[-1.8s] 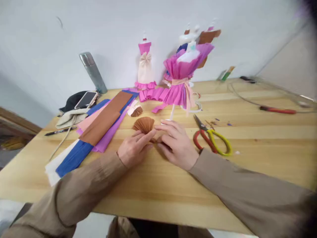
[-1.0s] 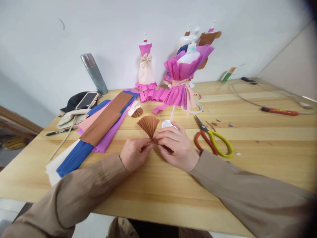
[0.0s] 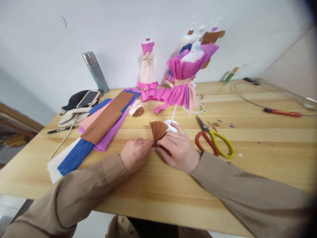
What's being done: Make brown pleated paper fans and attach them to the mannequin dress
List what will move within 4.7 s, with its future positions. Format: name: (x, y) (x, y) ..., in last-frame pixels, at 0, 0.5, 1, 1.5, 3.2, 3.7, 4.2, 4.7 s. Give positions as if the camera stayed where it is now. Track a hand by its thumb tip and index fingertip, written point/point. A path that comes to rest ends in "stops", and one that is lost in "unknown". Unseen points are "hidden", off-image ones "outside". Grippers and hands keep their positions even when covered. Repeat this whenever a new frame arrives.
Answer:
brown pleated paper fan: (158, 130) (160, 130) (162, 133) (158, 128) (143, 42) (144, 43) (150, 59) (156, 65)
mini mannequin in magenta dress with peach sash: (185, 77) (185, 77) (185, 77) (185, 77) (178, 86) (168, 94) (165, 89) (163, 95)
left hand: (153, 145)/(149, 151) (149, 141)/(148, 144) (150, 140)/(148, 140) (145, 134)/(147, 137) (143, 66)/(148, 76) (148, 65)/(151, 77) (153, 77)/(153, 93) (157, 80)/(157, 93)
right hand: (158, 145)/(158, 149) (165, 140)/(164, 126) (173, 136)/(164, 125) (170, 133)/(162, 128) (175, 94)/(167, 101) (166, 124)/(162, 122) (158, 116)/(159, 119) (157, 117)/(157, 121)

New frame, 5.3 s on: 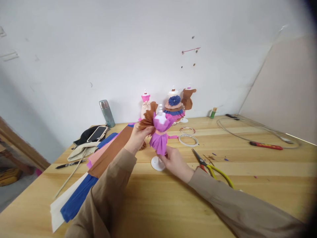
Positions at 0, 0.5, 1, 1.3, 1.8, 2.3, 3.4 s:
brown pleated paper fan: (149, 117) (146, 115) (143, 113) (144, 112) (147, 112) stops
mini mannequin in magenta dress with peach sash: (160, 133) (147, 138) (152, 135) (156, 133) stops
right hand: (158, 153)/(159, 157) (155, 159)/(156, 163) (157, 156)/(158, 160) stops

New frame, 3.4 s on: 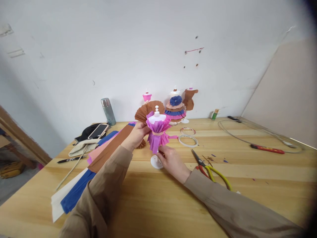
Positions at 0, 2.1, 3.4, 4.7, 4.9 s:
brown pleated paper fan: (149, 110) hidden (122, 89) (181, 120) (182, 121)
mini mannequin in magenta dress with peach sash: (158, 132) (159, 132) (158, 133) (160, 153) (160, 153)
right hand: (157, 151)/(158, 156) (158, 151)/(158, 156) (164, 148)/(162, 149) (182, 140)/(182, 146) (181, 133)/(182, 138)

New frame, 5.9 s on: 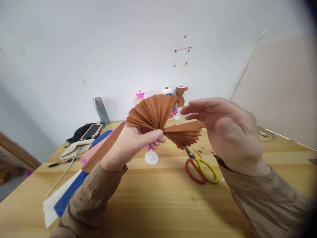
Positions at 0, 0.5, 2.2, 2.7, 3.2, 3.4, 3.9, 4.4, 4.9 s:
brown pleated paper fan: (161, 118) (156, 117) (164, 129) (164, 125) (169, 129) (168, 128) (169, 133) (168, 126) (167, 121)
left hand: (164, 131)/(162, 137) (161, 131)/(158, 130) (173, 135)/(167, 142) (169, 135)/(168, 135) (176, 152)/(167, 145) (171, 149)/(166, 145) (171, 151)/(169, 142) (172, 147)/(168, 143) (168, 135)/(159, 138)
right hand: (212, 118)/(194, 105) (181, 123)/(188, 133) unknown

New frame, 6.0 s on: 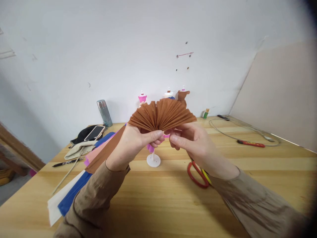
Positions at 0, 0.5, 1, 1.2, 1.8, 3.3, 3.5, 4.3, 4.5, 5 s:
brown pleated paper fan: (161, 115) (128, 101) (130, 104) (130, 100) (146, 92) (148, 105) (148, 106) (147, 105) (147, 104) (150, 103)
mini mannequin in magenta dress with peach sash: (153, 147) (153, 147) (153, 147) (153, 147) (153, 147) hidden hidden hidden (148, 125) (147, 124)
left hand: (165, 131)/(161, 135) (139, 112)/(135, 113) (139, 112)/(135, 115) (138, 111)/(136, 115) (151, 107)/(149, 102) unknown
right hand: (167, 137)/(166, 132) (161, 141)/(165, 145) (170, 156)/(177, 159) (171, 129)/(168, 129) (149, 99)/(138, 83) (154, 106)/(155, 109) (154, 107)/(154, 110) (153, 108)/(151, 110) (154, 108)/(152, 111) (154, 107)/(155, 109)

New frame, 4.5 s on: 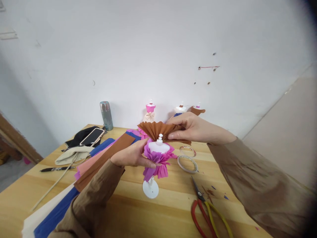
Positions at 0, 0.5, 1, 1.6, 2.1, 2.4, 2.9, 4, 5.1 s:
brown pleated paper fan: (158, 129) (161, 125) (160, 129) (164, 130) (164, 127) (164, 127) (164, 128) (172, 127) (189, 168)
mini mannequin in magenta dress with peach sash: (157, 159) (156, 158) (158, 156) (158, 154) (158, 153) (158, 154) (159, 154) (157, 154) (164, 144)
left hand: (159, 169)/(159, 151) (159, 165)/(159, 155) (160, 165)/(160, 152) (161, 162)/(164, 147) (165, 160)/(165, 143) (165, 161)/(164, 140) (164, 161)/(163, 138) (153, 167)/(160, 150) (193, 184)/(177, 189)
right hand: (167, 138)/(164, 138) (166, 132)/(167, 134) (166, 138)/(164, 139) (176, 137)/(169, 122) (176, 139)/(174, 123) (175, 131)/(172, 122) (175, 126)/(172, 119) (179, 122)/(179, 122) (215, 156)/(193, 151)

